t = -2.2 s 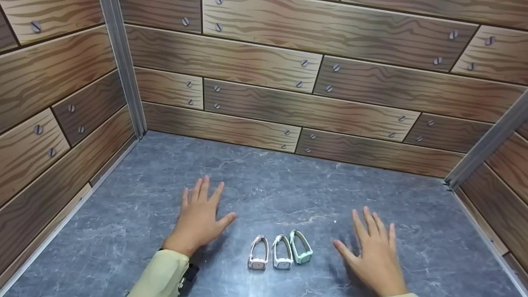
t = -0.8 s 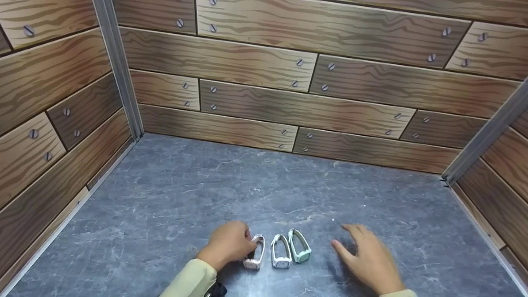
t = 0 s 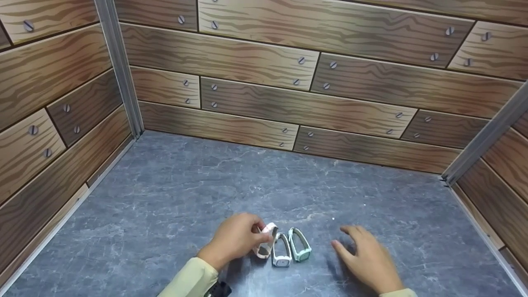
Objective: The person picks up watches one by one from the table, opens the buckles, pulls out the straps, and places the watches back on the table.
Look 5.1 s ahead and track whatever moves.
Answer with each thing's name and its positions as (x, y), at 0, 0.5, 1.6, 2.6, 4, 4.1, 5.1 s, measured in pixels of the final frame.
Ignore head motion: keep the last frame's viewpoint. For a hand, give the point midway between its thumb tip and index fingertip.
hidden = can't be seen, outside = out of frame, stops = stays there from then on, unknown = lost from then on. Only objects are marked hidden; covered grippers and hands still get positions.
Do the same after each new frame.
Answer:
pink wristwatch: (266, 241) (283, 239) (298, 237) (292, 252) (292, 260) (292, 260) (294, 267)
left hand: (277, 238) (294, 239) (308, 241) (308, 247) (307, 251) (308, 250) (312, 255)
right hand: (341, 236) (328, 230) (312, 236) (305, 247) (312, 248) (313, 247) (314, 255)

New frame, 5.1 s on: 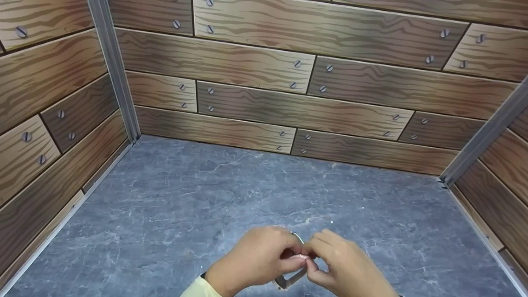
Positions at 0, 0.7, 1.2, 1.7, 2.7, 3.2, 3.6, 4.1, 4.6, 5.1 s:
pink wristwatch: (292, 273) (294, 261) (297, 252) (293, 264) (297, 265) (295, 265) (293, 266) (293, 269) (298, 263) (300, 255)
left hand: (310, 260) (312, 246) (313, 254) (313, 252) (313, 250) (309, 253) (306, 256) (307, 257) (312, 249) (316, 243)
right hand: (312, 261) (319, 248) (311, 255) (311, 253) (314, 247) (308, 255) (306, 257) (307, 258) (313, 249) (314, 233)

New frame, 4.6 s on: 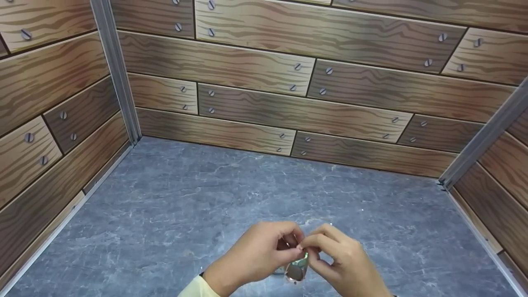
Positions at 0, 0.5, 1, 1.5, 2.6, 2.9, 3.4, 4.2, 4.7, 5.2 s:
pink wristwatch: (297, 264) (299, 256) (299, 253) (300, 252) (300, 255) (299, 256) (297, 261) (294, 263) (302, 258) (306, 256)
left hand: (312, 250) (315, 244) (314, 243) (312, 242) (310, 246) (311, 247) (307, 254) (303, 264) (311, 255) (314, 251)
right hand: (312, 250) (313, 235) (309, 242) (313, 237) (309, 240) (307, 243) (305, 252) (304, 259) (315, 245) (316, 237)

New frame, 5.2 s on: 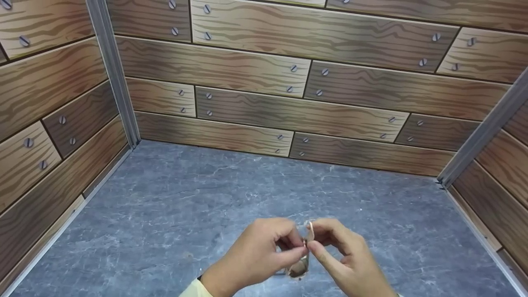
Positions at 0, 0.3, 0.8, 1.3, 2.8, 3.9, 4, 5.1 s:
pink wristwatch: (303, 256) (301, 253) (300, 250) (296, 250) (299, 253) (304, 248) stops
left hand: (311, 250) (310, 244) (313, 241) (313, 241) (311, 241) (306, 229) (305, 227) (300, 221)

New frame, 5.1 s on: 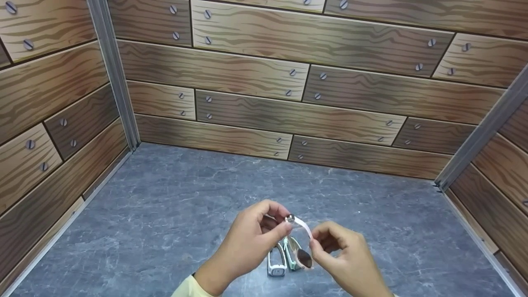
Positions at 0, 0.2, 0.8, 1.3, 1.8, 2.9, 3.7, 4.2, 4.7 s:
pink wristwatch: (302, 245) (300, 244) (299, 243) (265, 252) (241, 257) stops
left hand: (298, 223) (298, 223) (299, 226) (273, 233) (250, 239) (275, 219) (276, 222) (273, 225) (275, 227)
right hand: (314, 243) (317, 241) (318, 228) (280, 242) (255, 247) (326, 228) (322, 232) stops

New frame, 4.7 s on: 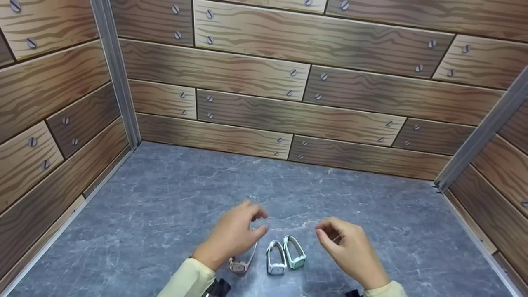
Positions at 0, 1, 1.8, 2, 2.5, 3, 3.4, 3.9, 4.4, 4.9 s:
white wristwatch: (276, 259) (278, 263) (297, 241) (293, 245) (292, 252) (296, 252) (295, 251) stops
left hand: (276, 226) (286, 252) (310, 242) (310, 243) (306, 244) (307, 248) (308, 246) (306, 248) (303, 247) (301, 244)
right hand: (320, 232) (319, 235) (305, 235) (305, 240) (306, 243) (304, 243) (305, 243) (303, 243) (301, 242) (305, 239)

